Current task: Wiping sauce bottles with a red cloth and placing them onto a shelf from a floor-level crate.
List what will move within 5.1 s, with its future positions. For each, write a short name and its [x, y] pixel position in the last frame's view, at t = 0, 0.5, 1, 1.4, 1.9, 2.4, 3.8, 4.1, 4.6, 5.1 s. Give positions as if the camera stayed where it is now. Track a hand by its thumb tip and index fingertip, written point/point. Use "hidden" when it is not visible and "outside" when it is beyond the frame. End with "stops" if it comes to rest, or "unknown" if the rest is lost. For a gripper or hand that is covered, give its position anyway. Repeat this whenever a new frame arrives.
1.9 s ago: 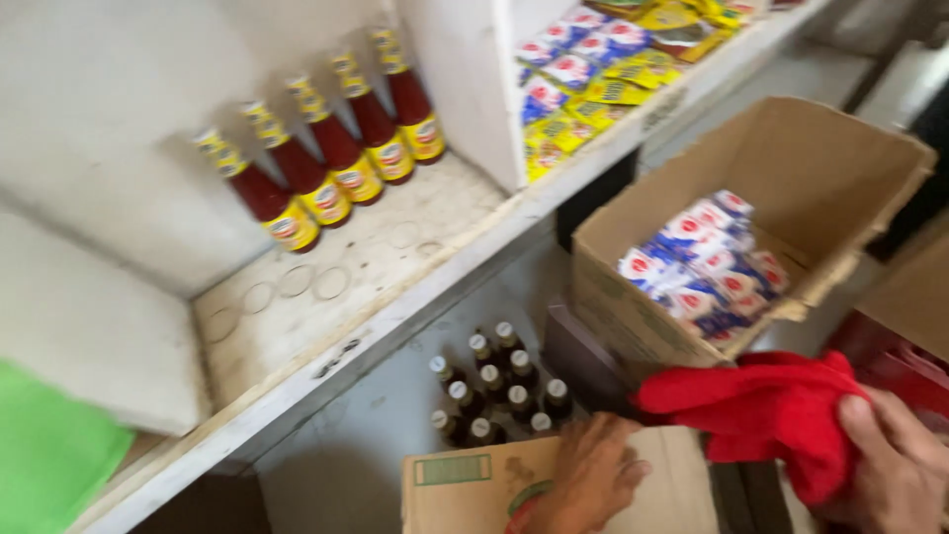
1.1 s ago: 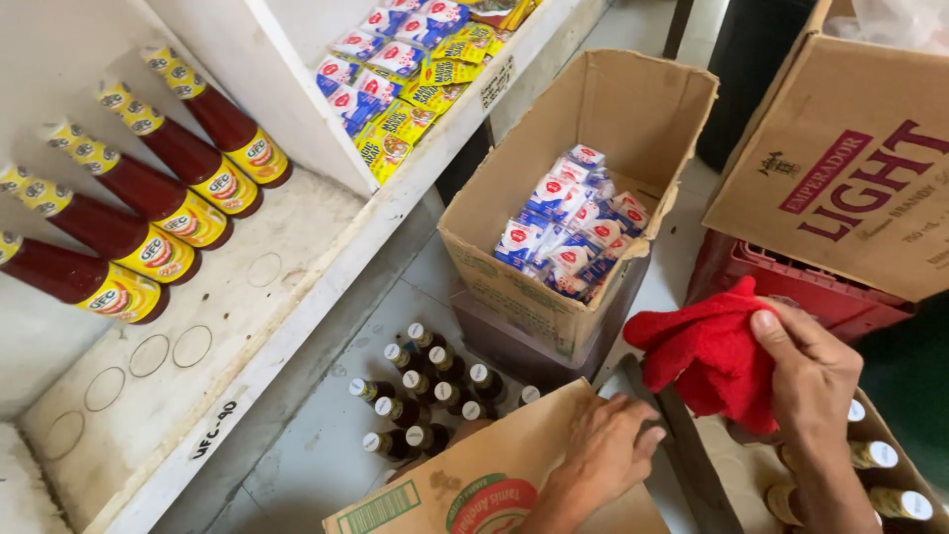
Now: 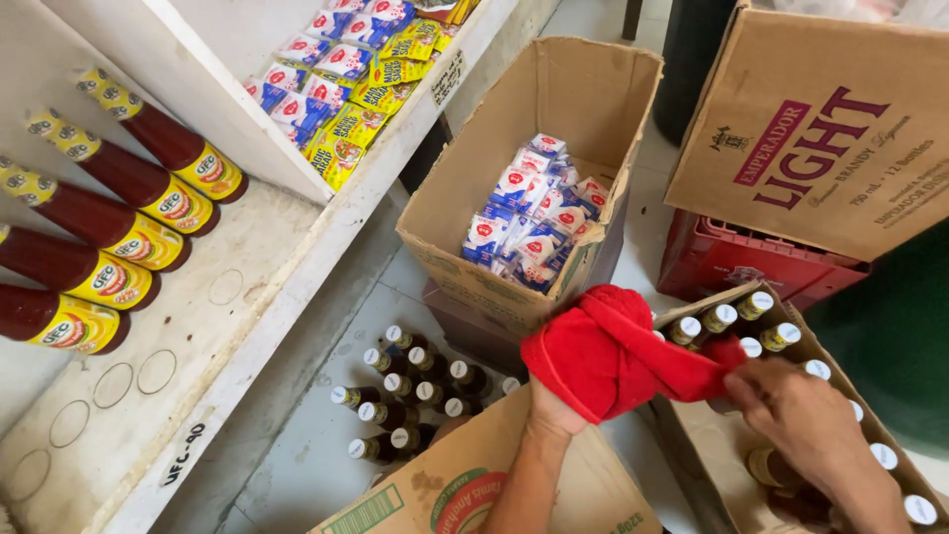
red cloth: [611, 356] [644, 367] [681, 326] [720, 340] [725, 338] [737, 320] [723, 383] [737, 448] [729, 481] [749, 417]
left hand: [558, 329]/[606, 309] [562, 324]/[614, 318] [599, 371]/[610, 311] [597, 329]/[563, 297] [602, 315]/[593, 282] [613, 295]/[601, 276] [696, 359]/[696, 332] [684, 373]/[688, 353] [681, 406]/[675, 394] [663, 411]/[647, 390]
right hand: [730, 384]/[735, 377] [741, 335]/[740, 357] [796, 319]/[811, 284] [843, 319]/[852, 300] [859, 313]/[865, 298] [883, 291]/[887, 284] [760, 421]/[743, 369] [801, 425]/[756, 410] [779, 459]/[739, 442] [797, 378]/[765, 361]

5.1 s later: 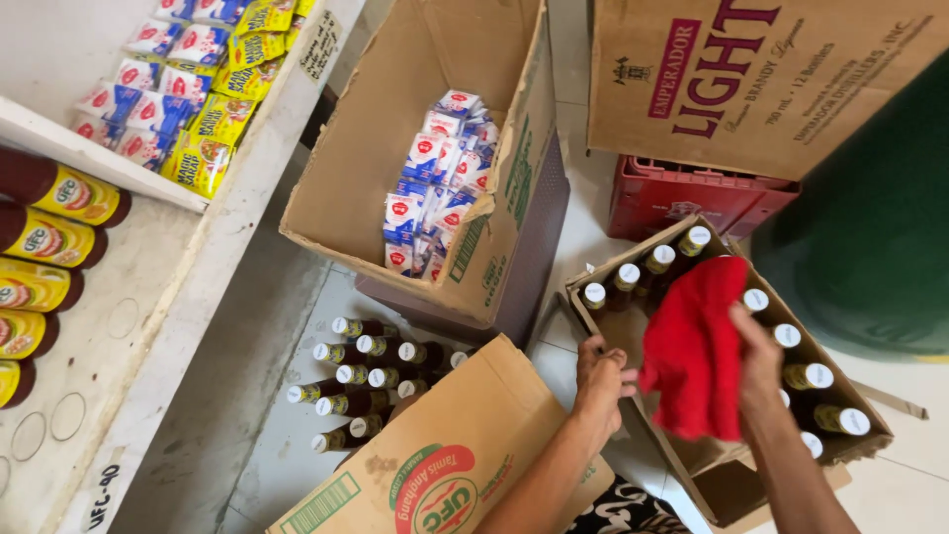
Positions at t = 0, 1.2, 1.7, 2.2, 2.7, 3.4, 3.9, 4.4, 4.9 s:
red cloth: [697, 350] [594, 267] [635, 283] [723, 284] [703, 288] [664, 262] [628, 288] [640, 287] [596, 389]
yellow-labeled UFC sauce bottle: [599, 306] hidden [610, 312] [645, 328] [627, 324] [612, 355] [597, 369] [591, 308] [606, 357]
left hand: [618, 356]/[604, 337] [618, 370]/[605, 350] [616, 369]/[603, 337] [643, 362]/[615, 294] [643, 383]/[609, 330] [634, 423]/[637, 387] [636, 391]/[595, 336] [633, 388]/[566, 320] [579, 271]/[576, 269]
right hand: [738, 306]/[710, 291] [576, 291]/[597, 271] [630, 308]/[638, 268] [706, 313]/[700, 271] [681, 313]/[679, 322] [670, 284]/[652, 267] [610, 305]/[647, 247] [632, 311]/[609, 275] [647, 308]/[604, 310]

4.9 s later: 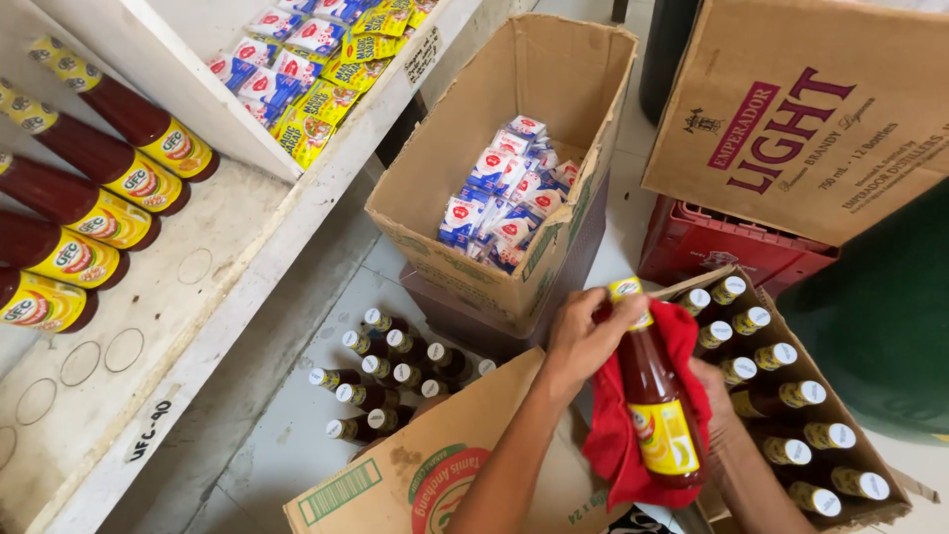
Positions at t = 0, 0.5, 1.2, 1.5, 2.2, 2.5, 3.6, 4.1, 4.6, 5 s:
red cloth: [623, 423] [674, 370] [655, 378] [729, 333] [668, 442] [659, 410] [634, 375] [597, 415] [594, 392] [627, 304]
yellow-labeled UFC sauce bottle: [652, 386] [648, 394] [585, 337] [609, 337] [620, 373] [608, 367] [546, 353] [522, 350] [547, 370] [575, 387]
left hand: [635, 302]/[628, 302] [687, 313]/[657, 298] [589, 287]/[578, 291] [518, 273]/[527, 284] [563, 312]/[560, 326] [571, 312]/[561, 329] [437, 297]/[455, 313] [413, 303]/[435, 319] [532, 362]/[513, 370] [634, 400]/[594, 415]
right hand: [684, 353]/[640, 349] [680, 371]/[633, 351] [625, 409]/[668, 362] [755, 362]/[720, 314] [671, 323]/[626, 330] [691, 315]/[632, 313] [657, 371]/[634, 346] [629, 337]/[593, 338] [615, 324]/[593, 318] [613, 344]/[610, 328]

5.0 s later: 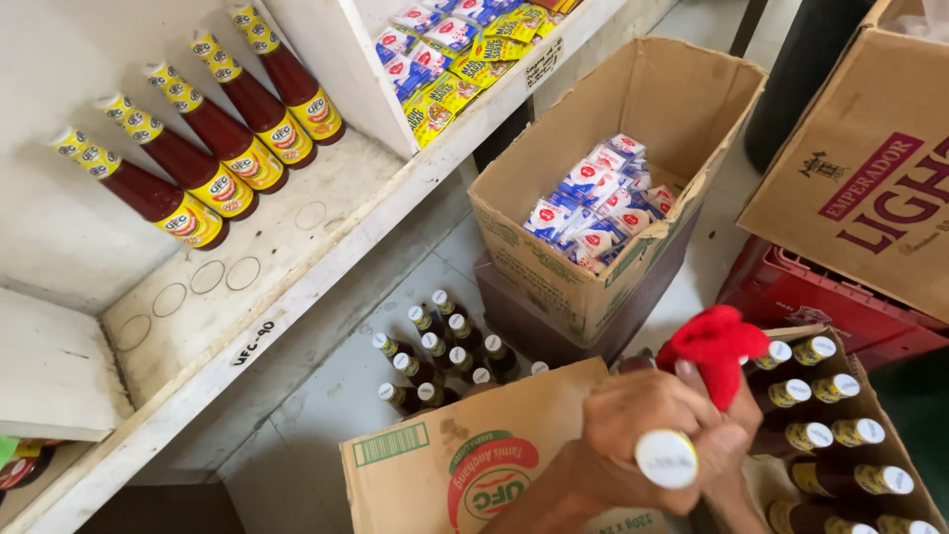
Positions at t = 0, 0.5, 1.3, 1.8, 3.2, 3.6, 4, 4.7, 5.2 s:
red cloth: [715, 349] [711, 403] [660, 406] [640, 408] [593, 277] [580, 295] [591, 276] [584, 283] [587, 306]
yellow-labeled UFC sauce bottle: [652, 415] [612, 384] [596, 388] [570, 368] [561, 396] [555, 392] [576, 401] [567, 394] [549, 379]
left hand: [737, 436]/[690, 440] [631, 361]/[605, 363] [531, 314]/[524, 326] [532, 304]/[521, 313] [552, 470]/[576, 403] [583, 448]/[559, 374] [597, 465]/[584, 385] [590, 445]/[562, 382] [574, 426]/[547, 366]
right hand: [692, 385]/[690, 369] [665, 433]/[693, 372] [671, 365]/[630, 357] [663, 377]/[630, 353] [596, 323]/[582, 280] [586, 355]/[574, 294] [606, 290]/[589, 257] [596, 295]/[584, 277] [580, 327]/[572, 304]

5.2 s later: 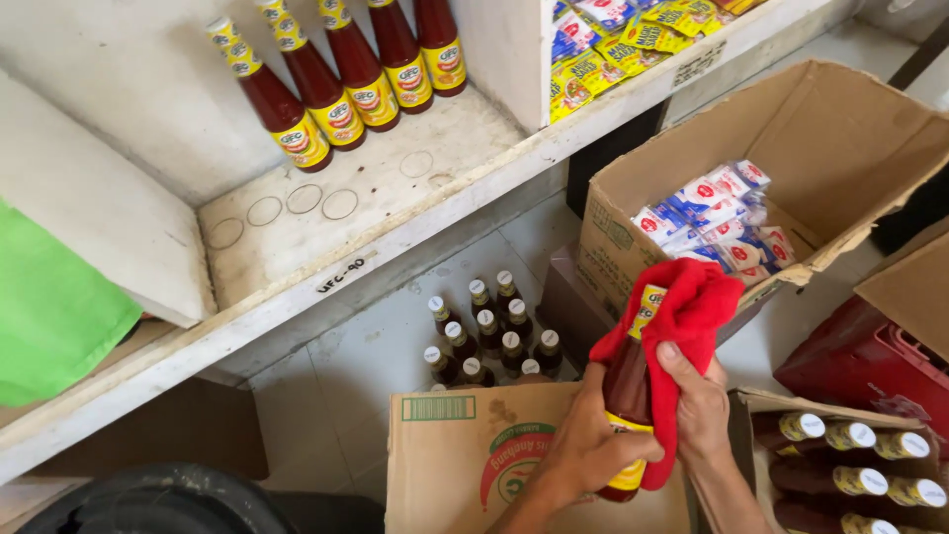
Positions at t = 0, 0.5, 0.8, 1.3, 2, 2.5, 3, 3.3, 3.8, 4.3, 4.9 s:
red cloth: [687, 326] [700, 323] [677, 295] [637, 371] [596, 435] [649, 351] [667, 310] [663, 315] [591, 319] [537, 286] [575, 249]
yellow-labeled UFC sauce bottle: [629, 389] [638, 380] [637, 412] [585, 357] [558, 341] [563, 337] [607, 334] [579, 332] [498, 335] [533, 360] [563, 378]
left hand: [658, 446]/[634, 376] [653, 441]/[614, 389] [652, 467]/[638, 402] [618, 407]/[576, 346] [595, 364]/[530, 321] [589, 373]/[536, 328] [596, 376]/[555, 327] [588, 380]/[538, 330] [533, 371]/[493, 341] [573, 397]/[524, 342] [587, 446]/[574, 380]
right hand: [675, 347]/[667, 320] [703, 330]/[690, 304] [700, 306]/[678, 285] [644, 372]/[622, 348] [615, 387]/[587, 367] [679, 351]/[637, 345] [696, 359]/[659, 358] [682, 320]/[650, 323] [619, 297]/[593, 294] [528, 304]/[519, 278] [578, 272]/[571, 255]

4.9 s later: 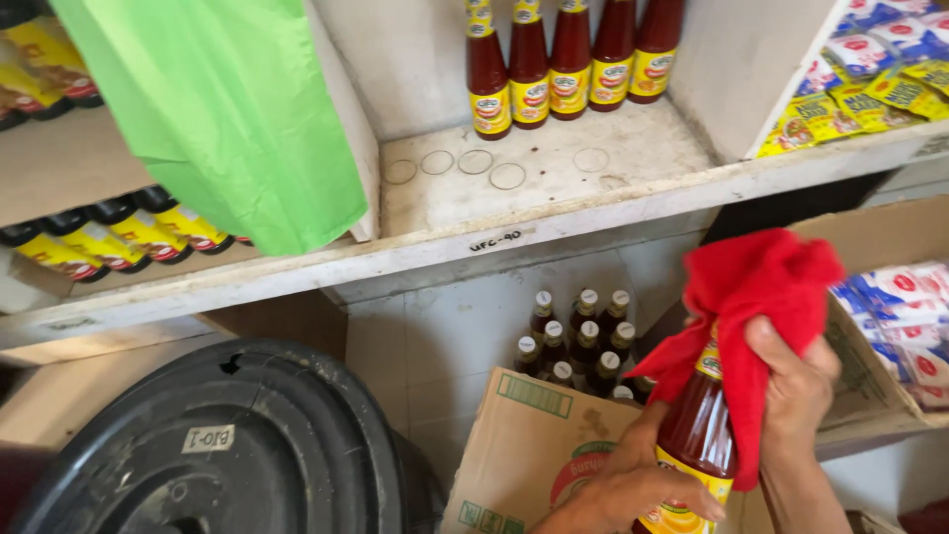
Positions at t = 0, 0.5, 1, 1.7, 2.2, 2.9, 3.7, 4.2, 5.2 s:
red cloth: [753, 304] [760, 374] [710, 416] [711, 427] [709, 390] [712, 360] [794, 337] [793, 317] [667, 400]
yellow-labeled UFC sauce bottle: [697, 430] [676, 392] [663, 367] [591, 288] [621, 333] [698, 415] [694, 407] [722, 419] [618, 344]
left hand: [713, 510]/[704, 436] [703, 466]/[666, 393] [694, 404]/[627, 336] [640, 333]/[587, 282] [676, 382]/[624, 330] [761, 494]/[703, 360] [716, 495]/[687, 388] [706, 489]/[697, 416] [657, 377]/[595, 318]
right hand: [752, 330]/[742, 309] [737, 406]/[733, 376] [717, 415]/[685, 392] [772, 418]/[755, 388] [695, 409]/[706, 396] [730, 403]/[715, 374] [835, 353]/[809, 324] [797, 354]/[791, 336] [674, 389]/[643, 374]

